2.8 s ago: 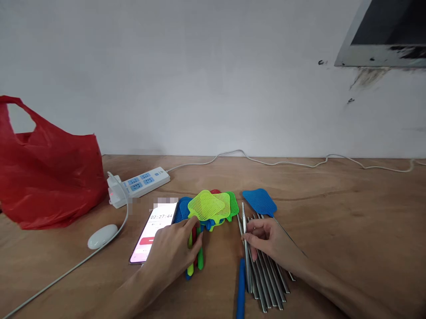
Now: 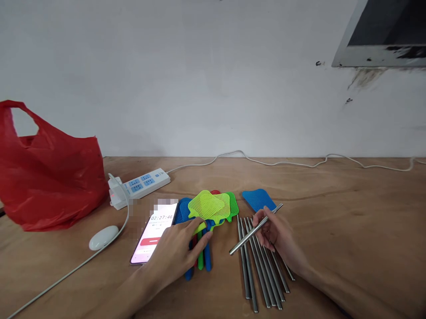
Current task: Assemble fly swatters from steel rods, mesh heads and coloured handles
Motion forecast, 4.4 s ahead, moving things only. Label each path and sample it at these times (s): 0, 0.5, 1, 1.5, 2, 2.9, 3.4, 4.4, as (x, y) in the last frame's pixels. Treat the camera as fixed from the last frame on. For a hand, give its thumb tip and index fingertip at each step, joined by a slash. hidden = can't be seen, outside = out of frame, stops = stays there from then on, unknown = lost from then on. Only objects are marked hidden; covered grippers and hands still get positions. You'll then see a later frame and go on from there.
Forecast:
steel rod: (256, 229) (245, 225) (245, 229) (241, 240) (255, 226) (266, 231) stops
lime green handle: (194, 233) (199, 242) (199, 250) (200, 254) (226, 257) (270, 282) stops
lime green mesh head: (205, 205) (205, 205) (205, 205) (205, 205) (205, 205) (206, 207) (208, 207) (241, 273)
left hand: (210, 233)/(203, 235) (213, 240)/(208, 250) (215, 248)/(208, 259) (217, 253)/(213, 262) (213, 242)/(217, 239) (201, 220)/(198, 200) (198, 217)/(198, 205) outside/(242, 239)
right hand: (261, 207)/(254, 225) (257, 213)/(254, 221) (257, 216)/(254, 222) (244, 241)/(244, 236) (254, 220)/(251, 224) (260, 208)/(262, 225) (260, 207)/(262, 224) (263, 205)/(264, 223)

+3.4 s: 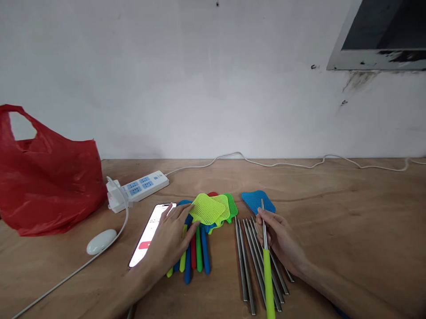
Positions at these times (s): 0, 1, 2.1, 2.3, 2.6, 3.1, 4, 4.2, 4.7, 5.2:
steel rod: (265, 232) (267, 232) (268, 233) (268, 234) (268, 234) (273, 233) (274, 235) (275, 238) (269, 266) (267, 264)
lime green handle: (269, 284) (271, 284) (272, 286) (272, 286) (273, 288) (279, 286) (287, 287) (301, 291) (319, 300) (316, 299)
lime green mesh head: (207, 209) (240, 276) (239, 279) (241, 280) (240, 279) (233, 265) (204, 225) (204, 226) (207, 224) (207, 224)
left hand: (197, 219)/(197, 207) outside/(241, 241) outside/(246, 251) outside/(246, 254) outside/(246, 256) outside/(231, 246) (204, 217)/(205, 213) (203, 215)/(200, 203) stops
right hand: (258, 208)/(260, 225) (262, 207)/(263, 225) (263, 206)/(264, 225) (263, 206)/(264, 225) (263, 207)/(264, 225) (267, 205)/(269, 226) (265, 206)/(270, 227) (261, 210)/(268, 235) (245, 245)/(252, 274) (243, 246)/(250, 274)

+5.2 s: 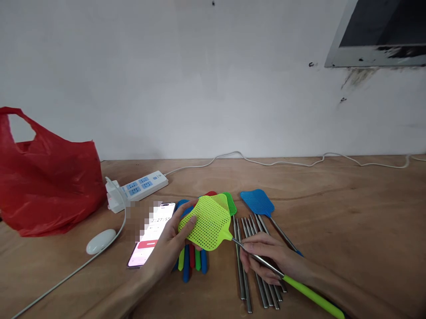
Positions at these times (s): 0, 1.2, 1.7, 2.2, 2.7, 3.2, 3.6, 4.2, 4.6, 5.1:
steel rod: (264, 262) (237, 233) (228, 226) (226, 234) (229, 242) (230, 249) (233, 257) (234, 258) (236, 262) (235, 255)
lime green handle: (313, 297) (207, 263) (200, 249) (195, 252) (199, 248) (199, 253) hidden hidden hidden hidden
lime green mesh head: (205, 223) (274, 200) (268, 198) (268, 214) (271, 230) (280, 239) (288, 241) (289, 233) (292, 240) (298, 234)
left hand: (201, 216)/(199, 202) (213, 233)/(214, 249) (215, 243)/(214, 249) (210, 247)/(205, 255) (214, 250)/(206, 255) (218, 257)/(211, 259) (226, 264)/(214, 271) (216, 301)/(215, 298) (232, 279)/(219, 285) (217, 282)/(207, 289)
right hand: (240, 244)/(247, 272) (252, 217)/(242, 221) (241, 233)/(234, 236) (255, 228)/(245, 224) (251, 242)/(257, 250) (251, 251)/(256, 257) (250, 259)/(260, 263) (251, 256)/(261, 259) (252, 261)/(264, 269) (262, 251)/(275, 262)

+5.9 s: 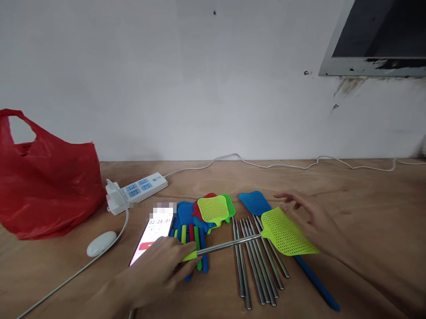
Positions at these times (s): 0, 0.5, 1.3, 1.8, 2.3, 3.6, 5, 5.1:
steel rod: (228, 245) (229, 239) (234, 226) (242, 230) (273, 227) (278, 231) (275, 228) (275, 228)
lime green handle: (182, 259) (188, 255) (204, 246) (222, 257) (299, 265) (299, 272) stops
lime green mesh head: (287, 232) (284, 224) (278, 203) (271, 195) (251, 193) (259, 199) stops
left hand: (198, 258)/(188, 271) (203, 255)/(195, 267) (210, 249)/(204, 259) (229, 259)/(217, 280) (221, 260)/(211, 269) (215, 257)/(208, 267) (197, 224)/(184, 226) (196, 225)/(184, 229)
right hand: (281, 206)/(274, 203) (271, 214)/(269, 211) (297, 190)/(272, 208) (250, 217)/(244, 224) (260, 208)/(263, 216) (271, 218)/(270, 213) (263, 222)/(262, 226) (263, 222)/(262, 226)

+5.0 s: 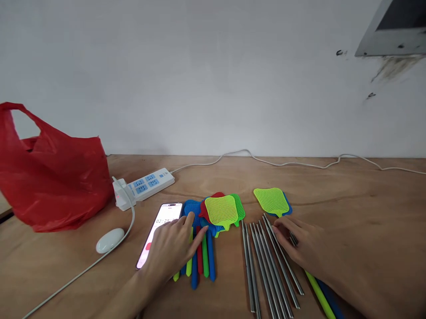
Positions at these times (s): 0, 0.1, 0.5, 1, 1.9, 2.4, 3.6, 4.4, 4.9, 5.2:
lime green handle: (190, 254) (190, 254) (194, 263) (200, 267) (214, 279) (222, 290) (227, 275) outside outside outside
steel rod: (284, 255) (284, 255) (284, 255) (283, 255) (285, 229) (269, 237) (264, 242) (303, 248) (298, 248) (297, 250)
lime green mesh head: (222, 210) (222, 210) (222, 210) (222, 210) (222, 210) (222, 210) (222, 210) (222, 211) (220, 224) (221, 225)
left hand: (204, 226)/(191, 227) (204, 226)/(191, 230) (204, 227)/(192, 226) (212, 239)/(206, 240) (223, 250)/(230, 254) (234, 263)/(217, 283) (228, 255)/(230, 261) (226, 255)/(226, 222) (220, 249)/(223, 223) (221, 249)/(221, 219)
right hand: (276, 228)/(275, 231) (276, 228)/(275, 232) (276, 229)/(276, 232) (276, 234)/(283, 241) (293, 214)/(284, 223) (285, 223)/(275, 227) (278, 237)/(268, 237) (287, 217)/(286, 236) (279, 220)/(278, 238) (279, 222)/(280, 241)

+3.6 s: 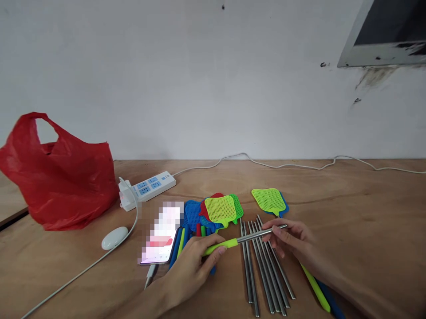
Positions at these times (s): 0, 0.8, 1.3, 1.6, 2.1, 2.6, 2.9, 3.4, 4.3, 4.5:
lime green handle: (220, 247) (326, 287) (330, 289) (330, 290) (333, 297) (343, 300) (341, 307) (337, 307) (329, 305) (333, 301)
steel rod: (259, 234) (294, 238) (291, 240) (290, 241) (287, 246) (288, 259) (284, 276) (281, 276) (282, 270) (282, 265)
lime green mesh head: (220, 209) (221, 209) (220, 222) (220, 224) (223, 226) (222, 226) (224, 231) (224, 230) (223, 226) (223, 226)
left hand: (226, 249)/(228, 255) (225, 249)/(224, 219) (219, 245)/(221, 220) (220, 245)/(220, 217) (222, 246)/(220, 213) (225, 247)/(215, 220) (227, 253)/(217, 224) (230, 254)/(217, 224) (214, 227)/(216, 223) (217, 228)/(216, 209)
right hand: (272, 229)/(264, 231) (281, 211)/(281, 231) (273, 215)/(274, 234) (274, 217)/(276, 236) (270, 220)/(272, 240) (266, 234)/(263, 254) (264, 265)/(253, 268) (260, 270)/(256, 271) (260, 258)/(257, 258) (260, 252)/(258, 254)

